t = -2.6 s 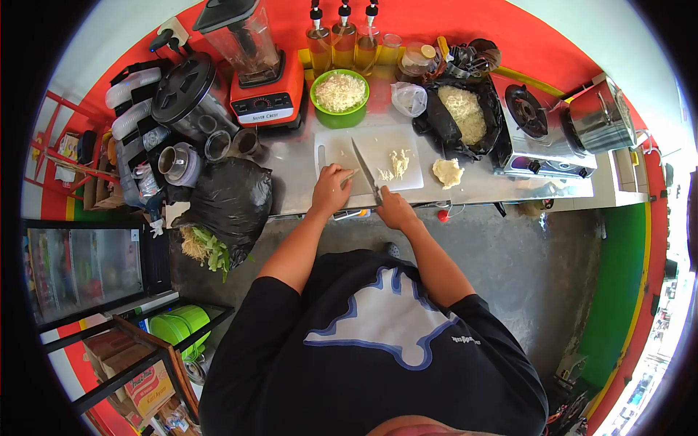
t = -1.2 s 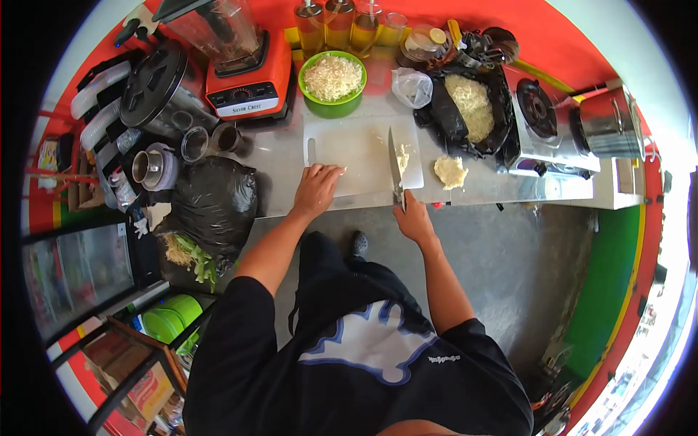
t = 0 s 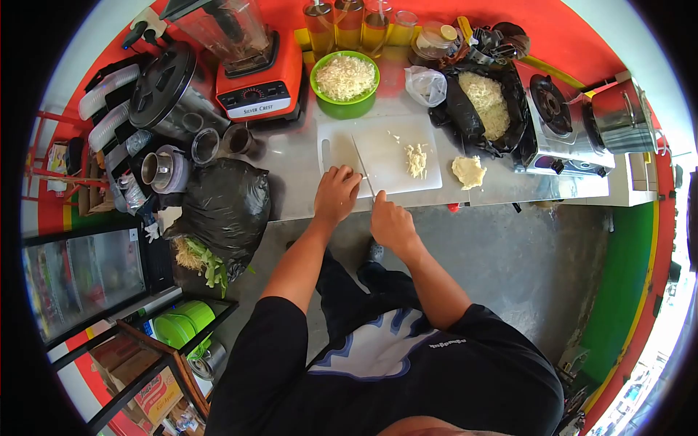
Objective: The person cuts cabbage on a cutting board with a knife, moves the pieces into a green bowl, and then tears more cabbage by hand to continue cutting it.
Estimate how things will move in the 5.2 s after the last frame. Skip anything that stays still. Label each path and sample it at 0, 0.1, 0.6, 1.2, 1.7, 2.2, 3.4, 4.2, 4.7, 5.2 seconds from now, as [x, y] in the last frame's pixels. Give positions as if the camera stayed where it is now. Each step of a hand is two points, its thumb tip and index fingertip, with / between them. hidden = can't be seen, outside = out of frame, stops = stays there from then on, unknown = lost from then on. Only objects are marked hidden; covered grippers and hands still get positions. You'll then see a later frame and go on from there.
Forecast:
kitchen knife: [364, 171] [362, 168] [362, 164] [360, 165] [360, 163] [359, 163] [358, 165] [357, 166] [362, 170] [396, 169]
right hand: [379, 213]/[386, 197] [375, 209]/[382, 194] [376, 203]/[381, 194] [373, 205]/[378, 198] [371, 203]/[376, 192] [371, 202]/[376, 192] [370, 206]/[377, 192] [366, 205]/[373, 193] [373, 209]/[381, 199] [401, 206]/[409, 196]

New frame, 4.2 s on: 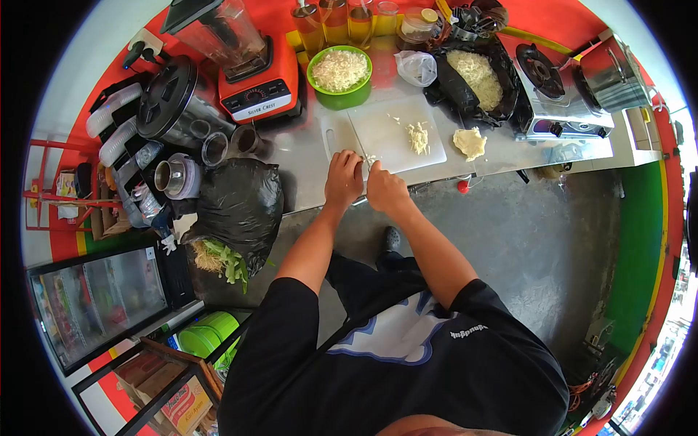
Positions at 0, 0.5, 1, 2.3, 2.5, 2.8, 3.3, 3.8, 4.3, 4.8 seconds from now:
kitchen knife: [362, 149] [368, 152] [399, 147] [371, 156] [372, 157] [369, 153] stops
right hand: [375, 185]/[381, 173] [383, 188]/[389, 178] [409, 182]/[416, 172] [386, 185]/[390, 175] [388, 192]/[391, 181] [386, 188]/[389, 176] stops

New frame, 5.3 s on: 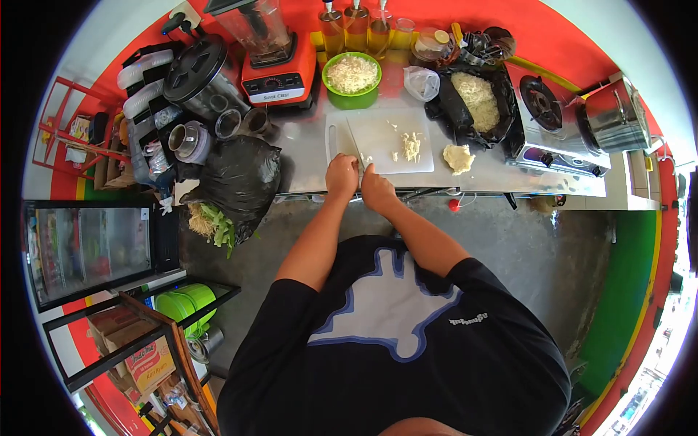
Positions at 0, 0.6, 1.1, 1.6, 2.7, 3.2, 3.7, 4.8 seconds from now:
kitchen knife: [358, 153] [405, 146] [379, 148] [378, 153] [375, 146] stops
small cabbage strip: [357, 162] hidden hidden hidden [372, 156] stops
left hand: [355, 161]/[355, 161] [370, 159]/[372, 157] [375, 156]/[378, 157] [372, 157]/[374, 158] [371, 159]/[371, 154] [371, 159]/[371, 155] [371, 161]/[367, 155] [364, 161]/[370, 158]
right hand: [369, 182]/[374, 174] [410, 175]/[415, 169] [391, 176]/[395, 167] [389, 179]/[392, 169] [387, 178]/[390, 166] [386, 183]/[390, 172] [385, 179]/[388, 167] [385, 188]/[389, 173]

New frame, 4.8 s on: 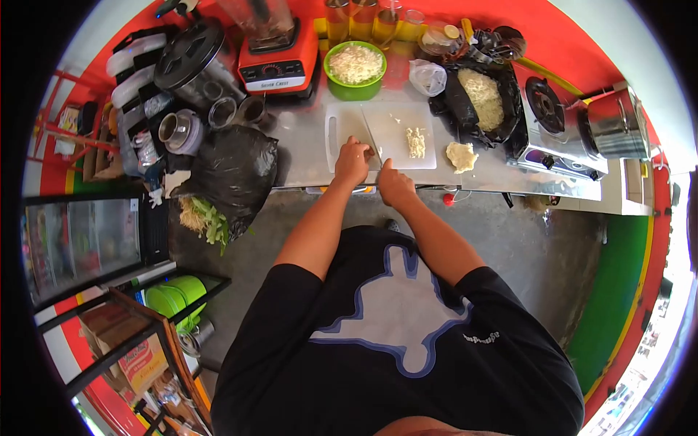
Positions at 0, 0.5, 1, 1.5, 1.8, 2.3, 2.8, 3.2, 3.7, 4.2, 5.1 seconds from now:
kitchen knife: [374, 144] [374, 141] [373, 145] [371, 143] [372, 143] [370, 144] [367, 138] [361, 145] [413, 138] [421, 141] [411, 143]
left hand: [366, 156]/[371, 152] [361, 165]/[370, 153] [357, 173]/[368, 154] [358, 170]/[366, 153] [358, 170]/[367, 155] [356, 172]/[367, 154] [353, 172]/[366, 153] [346, 174]/[356, 154] [348, 171]/[357, 152] [350, 166]/[356, 151] [379, 165]/[382, 155]
right hand: [387, 184]/[390, 169] [388, 178]/[391, 165] [387, 182]/[391, 172] [386, 184]/[390, 173] [384, 180]/[389, 169] [381, 182]/[385, 171] [379, 172]/[384, 165] [378, 174]/[380, 169] [418, 171]/[420, 167] [423, 170]/[429, 163] [415, 166]/[433, 159]

